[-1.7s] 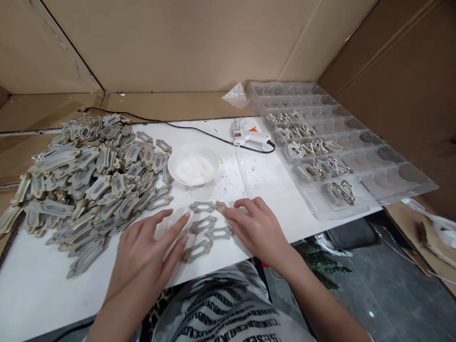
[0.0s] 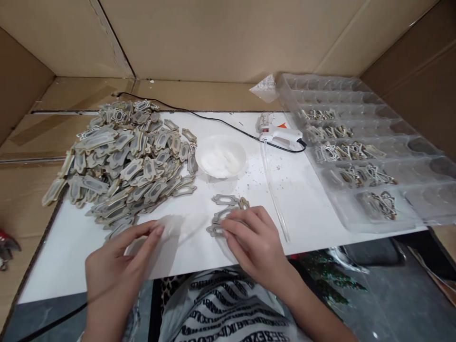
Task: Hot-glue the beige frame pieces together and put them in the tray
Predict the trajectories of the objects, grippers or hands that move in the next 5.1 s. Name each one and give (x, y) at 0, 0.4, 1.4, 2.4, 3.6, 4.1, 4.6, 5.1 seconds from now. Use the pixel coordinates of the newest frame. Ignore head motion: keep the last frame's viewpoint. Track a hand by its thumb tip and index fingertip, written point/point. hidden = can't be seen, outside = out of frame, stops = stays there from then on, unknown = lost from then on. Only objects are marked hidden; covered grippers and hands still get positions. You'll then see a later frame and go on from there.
stack of translucent film inserts: (165, 228) (171, 228) (178, 230) (175, 240) (191, 237) (187, 238) (186, 238) (191, 239)
left hand: (161, 226)/(155, 225) (175, 231)/(171, 231) (179, 232)/(171, 232) (174, 242)/(166, 243) (190, 240)/(184, 244) (183, 242)/(178, 246) (182, 243)/(176, 249) (190, 244)/(186, 248)
right hand: (229, 228)/(220, 226) (176, 227)/(177, 224) (229, 221)/(222, 221) (229, 238)/(221, 239) (241, 212)/(234, 216) (229, 205)/(233, 215) (227, 207)/(237, 217) (225, 205)/(230, 209)

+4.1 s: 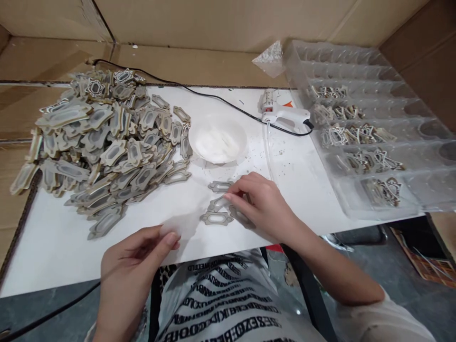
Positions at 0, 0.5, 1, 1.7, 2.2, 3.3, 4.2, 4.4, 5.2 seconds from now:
stack of translucent film inserts: (180, 228) (179, 228) (184, 229) (198, 229) (187, 231) (203, 236) (187, 230) (186, 231) (194, 231)
left hand: (176, 233)/(170, 236) (175, 234)/(168, 239) (183, 235)/(179, 239) (199, 239)/(198, 243) (185, 237)/(182, 243) (204, 238)/(204, 246) (190, 237)/(186, 241) (187, 239)/(183, 241) (201, 241)/(198, 246)
right hand: (225, 193)/(230, 203) (223, 195)/(234, 206) (221, 193)/(226, 198) (214, 208)/(223, 224) (224, 178)/(233, 194) (202, 229)/(209, 239) (252, 193)/(254, 201) (247, 195)/(253, 202) (231, 215)/(233, 214)

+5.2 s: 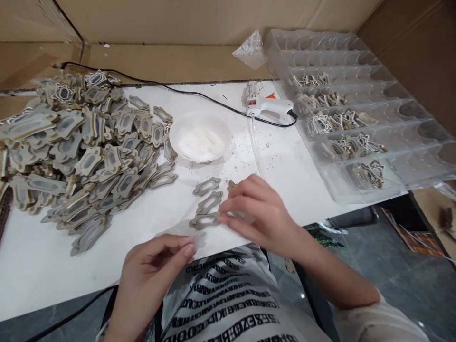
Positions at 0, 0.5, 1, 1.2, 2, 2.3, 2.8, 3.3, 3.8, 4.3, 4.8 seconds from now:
white hot glue gun: (268, 105) (268, 105) (268, 105) (268, 105) (268, 105) (268, 105) (263, 99) (287, 49) hidden hidden hidden
beige frame piece: (206, 220) (206, 220) (206, 220) (206, 220) (206, 220) (206, 220) (204, 224) (192, 222) (208, 138) (220, 141) (204, 150)
stack of translucent film inserts: (184, 235) (182, 234) (157, 225) (151, 223) hidden hidden hidden hidden hidden hidden hidden
left hand: (192, 245)/(190, 250) (189, 246)/(187, 246) (146, 228)/(133, 223) (147, 228)/(143, 223) (191, 231)/(191, 221) (199, 229)/(201, 221) (202, 225)/(199, 218) (190, 223)/(187, 218) (211, 133)/(205, 130) (226, 141)/(213, 128) (201, 146)/(198, 160)
right hand: (218, 215)/(220, 214) (239, 219)/(232, 225) (244, 212)/(237, 221) (245, 211)/(235, 217) (288, 155)/(282, 139) (272, 130)/(275, 104) (270, 115)/(267, 96) (282, 81)/(279, 68) (313, 71)/(315, 51) (227, 122)/(230, 92) (245, 129)/(231, 121)

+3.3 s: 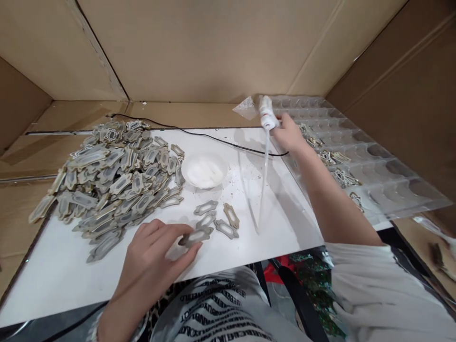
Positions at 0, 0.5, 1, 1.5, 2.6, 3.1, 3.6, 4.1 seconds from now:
white hot glue gun: (268, 116) (304, 107) (255, 124) (252, 131) (233, 189) (234, 186) (236, 175) (258, 140)
beige frame piece: (195, 237) (212, 174) (220, 175) (209, 180) (182, 168) (182, 169) (182, 167) (210, 177)
left hand: (193, 237)/(191, 232) (213, 171)/(210, 170) (223, 175)/(216, 165) (207, 177)/(204, 187) (180, 168)/(181, 175) (179, 169)/(181, 176) (176, 169)/(181, 173) (217, 175)/(212, 182)
right hand: (270, 131)/(267, 123) (271, 142)/(276, 128) (224, 165)/(228, 144) (234, 169)/(229, 162) (230, 197)/(228, 206) (234, 199)/(238, 208) (234, 194)/(247, 199) (236, 174)/(242, 177)

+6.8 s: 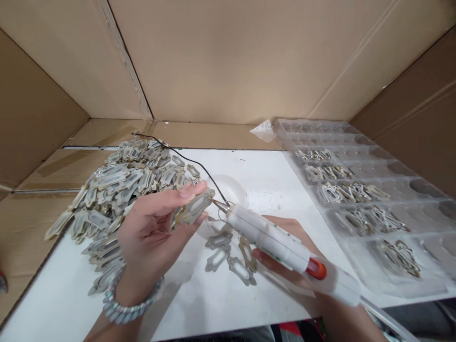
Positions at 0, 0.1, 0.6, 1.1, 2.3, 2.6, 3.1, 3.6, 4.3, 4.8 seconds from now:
white hot glue gun: (284, 247) (284, 247) (284, 246) (284, 246) (305, 203) (305, 204) (306, 203) (299, 218) (263, 245) (261, 243)
beige frame piece: (195, 206) (194, 206) (195, 207) (195, 205) (113, 191) hidden hidden hidden hidden hidden
beige frame piece: (218, 257) (218, 257) (218, 257) (218, 257) (218, 257) (218, 257) (221, 250) (196, 190) (198, 199) (198, 199)
left hand: (205, 213)/(186, 203) (207, 213)/(189, 203) (202, 213)/(196, 203) (201, 213)/(194, 204) (128, 187)/(104, 170) (139, 195)/(120, 171) (209, 261)/(211, 259) (194, 196)/(189, 187) (194, 203)/(198, 201) (197, 201)/(192, 207)
right hand: (256, 251)/(273, 258) (255, 251)/(273, 258) (256, 252)/(274, 260) (257, 252)/(277, 260) (266, 215)/(272, 218) (263, 217)/(274, 220) (267, 216)/(277, 221) (258, 226)/(271, 232) (252, 246)/(262, 254) (254, 244)/(271, 253)

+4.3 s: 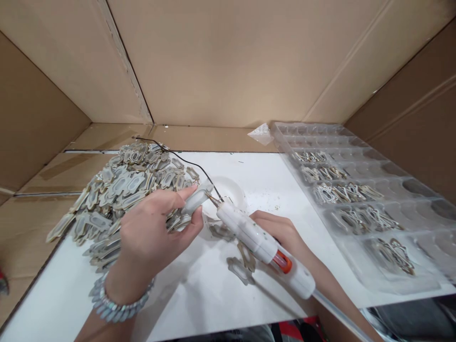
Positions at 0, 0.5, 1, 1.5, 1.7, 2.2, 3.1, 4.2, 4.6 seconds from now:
white hot glue gun: (260, 243) (258, 242) (259, 242) (260, 241) (260, 241) (261, 241) (264, 237) (288, 212) (295, 215)
beige frame piece: (197, 199) (197, 199) (197, 200) (197, 200) (196, 200) (197, 199) (195, 201) (244, 237) (251, 251)
left hand: (193, 203)/(197, 201) (196, 201)/(191, 207) (193, 202)/(191, 207) (195, 202)/(194, 202) (196, 202)/(193, 204) (197, 203)/(195, 204) (192, 204)/(197, 201) (240, 248)/(222, 225) (243, 236)/(258, 241)
right hand: (249, 244)/(259, 252) (251, 243)/(267, 251) (254, 246)/(269, 250) (251, 246)/(270, 252) (250, 246)/(268, 253) (249, 248)/(269, 254) (247, 241)/(270, 249) (251, 243)/(246, 226) (269, 259)/(252, 231)

